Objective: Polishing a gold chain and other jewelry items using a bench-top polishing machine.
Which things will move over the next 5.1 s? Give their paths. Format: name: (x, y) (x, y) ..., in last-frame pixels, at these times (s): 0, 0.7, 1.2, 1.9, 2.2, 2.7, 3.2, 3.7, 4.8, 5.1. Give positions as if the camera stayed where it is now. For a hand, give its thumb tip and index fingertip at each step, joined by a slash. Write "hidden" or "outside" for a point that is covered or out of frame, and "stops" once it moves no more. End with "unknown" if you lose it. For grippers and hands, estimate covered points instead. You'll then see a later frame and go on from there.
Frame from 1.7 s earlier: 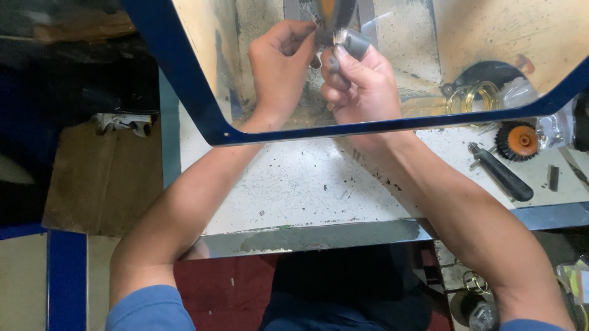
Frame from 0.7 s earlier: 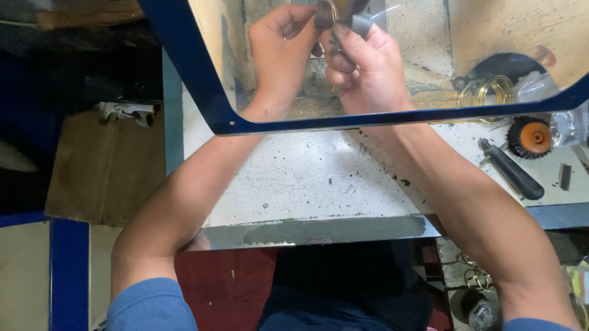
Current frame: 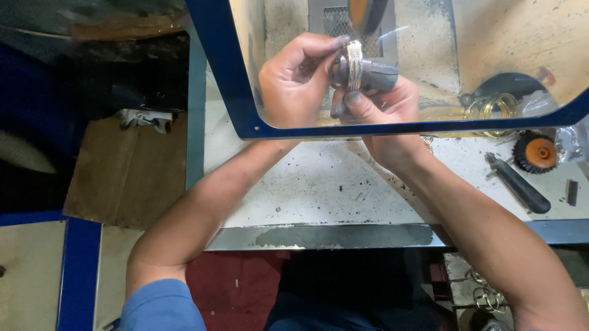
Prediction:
gold chain bracelet: (354, 66) (355, 47) (352, 40) (349, 42) (351, 44) (353, 47) (360, 47) (359, 46) stops
left hand: (341, 53)/(342, 44) (354, 56)/(354, 56) (346, 46)/(348, 44) (345, 44)/(348, 43) (347, 49)/(348, 43) (348, 47)/(352, 43) (352, 53)/(351, 49) (345, 54)/(341, 31) stops
right hand: (348, 98)/(337, 79) (354, 55)/(354, 69) (354, 50)/(350, 56) (351, 46)/(352, 64) (351, 50)/(348, 61) (352, 55)/(349, 51) (356, 53)/(356, 61) (353, 55)/(356, 56) (353, 47)/(347, 59) (352, 56)/(351, 54)

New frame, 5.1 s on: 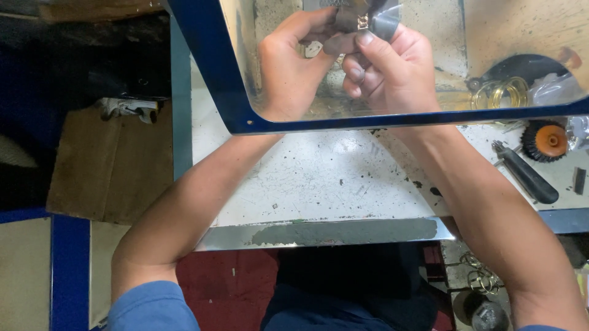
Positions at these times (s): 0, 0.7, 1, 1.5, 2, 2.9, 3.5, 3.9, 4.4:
gold chain bracelet: (363, 23) (344, 32) (353, 16) (372, 34) (366, 39) (355, 37) (364, 25) (364, 24) (363, 30)
left hand: (343, 36)/(341, 13) (335, 29)/(337, 9) (332, 28)/(334, 2) (364, 45)/(365, 40) (364, 47)/(366, 40) (348, 33)/(347, 18) (349, 32)/(345, 12) stops
right hand: (356, 38)/(355, 36) (354, 16)/(357, 46) (352, 28)/(350, 46) (363, 60)/(347, 61) (366, 60)/(354, 76) (353, 45)/(343, 55) (360, 35)/(350, 36) (359, 30)/(349, 42) (355, 39)/(346, 40)

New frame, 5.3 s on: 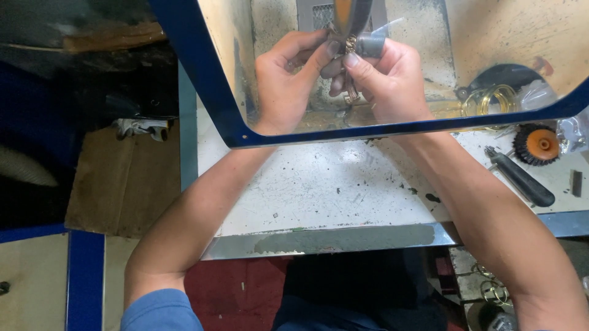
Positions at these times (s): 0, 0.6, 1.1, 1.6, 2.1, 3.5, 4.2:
gold chain bracelet: (351, 50) (352, 54) (350, 63) (341, 60) (334, 55) (345, 55) (350, 53)
left hand: (333, 48)/(331, 34) (330, 45)/(330, 33) (328, 42)/(327, 31) (322, 36)/(320, 25) (308, 33)/(321, 45) (312, 39)/(309, 26) (321, 45)/(319, 30)
right hand: (342, 58)/(333, 60) (340, 66)/(331, 60) (344, 53)/(334, 58) (333, 43)/(324, 49) (323, 74)/(315, 73) (369, 70)/(380, 75) (363, 72)/(376, 81)

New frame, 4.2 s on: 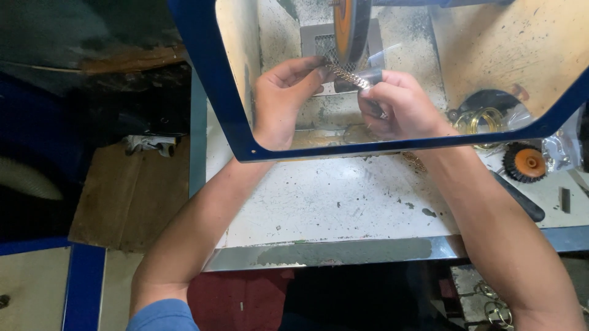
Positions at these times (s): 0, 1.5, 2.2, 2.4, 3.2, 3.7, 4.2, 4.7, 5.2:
gold chain bracelet: (351, 78) (333, 57) (341, 79) (344, 81) (341, 72) (349, 73) (348, 78) (349, 78) (348, 72)
left hand: (324, 72)/(323, 58) (307, 56)/(307, 41) (325, 72)/(328, 62) (330, 64)/(327, 56) (321, 56)/(318, 49) (327, 61)/(339, 58) (332, 69)/(338, 56) (334, 68)/(335, 58) (335, 68)/(334, 60)
right hand: (362, 96)/(375, 103) (341, 80)/(330, 76) (357, 91)/(344, 76) (354, 99)/(339, 83) (355, 91)/(370, 104) (349, 86)/(344, 82) (343, 94)/(336, 75) (344, 78)/(333, 76) (344, 81)/(335, 77)

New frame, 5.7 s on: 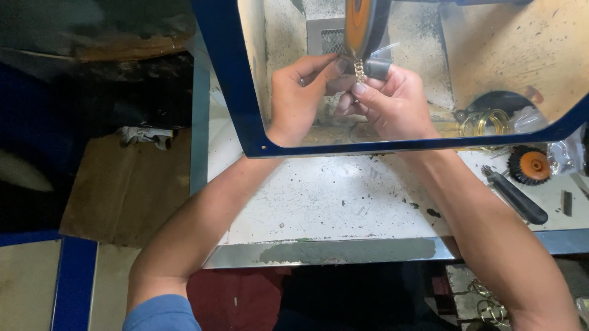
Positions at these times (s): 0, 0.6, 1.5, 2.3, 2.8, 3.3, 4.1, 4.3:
gold chain bracelet: (359, 72) (357, 72) (329, 70) (323, 78) (323, 74) (324, 73) (330, 72) (339, 75)
left hand: (343, 64)/(343, 56) (340, 65)/(343, 57) (330, 77)/(332, 56) (320, 78)/(324, 56) (325, 75)/(323, 48) (323, 75)/(325, 50) (319, 75)/(327, 48) (324, 77)/(337, 53)
right hand: (350, 88)/(342, 75) (351, 89)/(343, 75) (393, 73)/(388, 64) (351, 140)/(368, 136) (350, 75)/(371, 56) (356, 63)/(370, 34) (351, 136)/(349, 105) (354, 134)/(354, 101)

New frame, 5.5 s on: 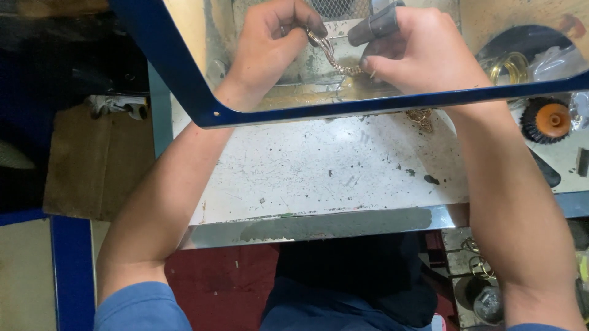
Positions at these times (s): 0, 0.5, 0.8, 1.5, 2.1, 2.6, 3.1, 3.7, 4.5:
gold chain bracelet: (331, 57) (328, 69) (337, 82) (325, 74) (308, 63) (325, 69) (324, 66) (315, 54) (330, 43)
green polishing compound lump: hidden hidden hidden hidden hidden (340, 7) outside (330, 122) (334, 127)
left hand: (301, 34)/(322, 32) (303, 47)/(331, 48) (319, 70)/(334, 68) (318, 69)/(333, 54) (318, 68)/(333, 44) (315, 65)/(333, 49) (317, 63)/(335, 47) (317, 52)/(324, 52) (329, 43)/(326, 43)
right hand: (372, 62)/(361, 41) (383, 83)/(366, 64) (404, 87)/(386, 62) (355, 87)/(345, 57) (333, 108)/(353, 108) (337, 5)/outside outside (329, 125)/(338, 68) (339, 49)/(341, 2)

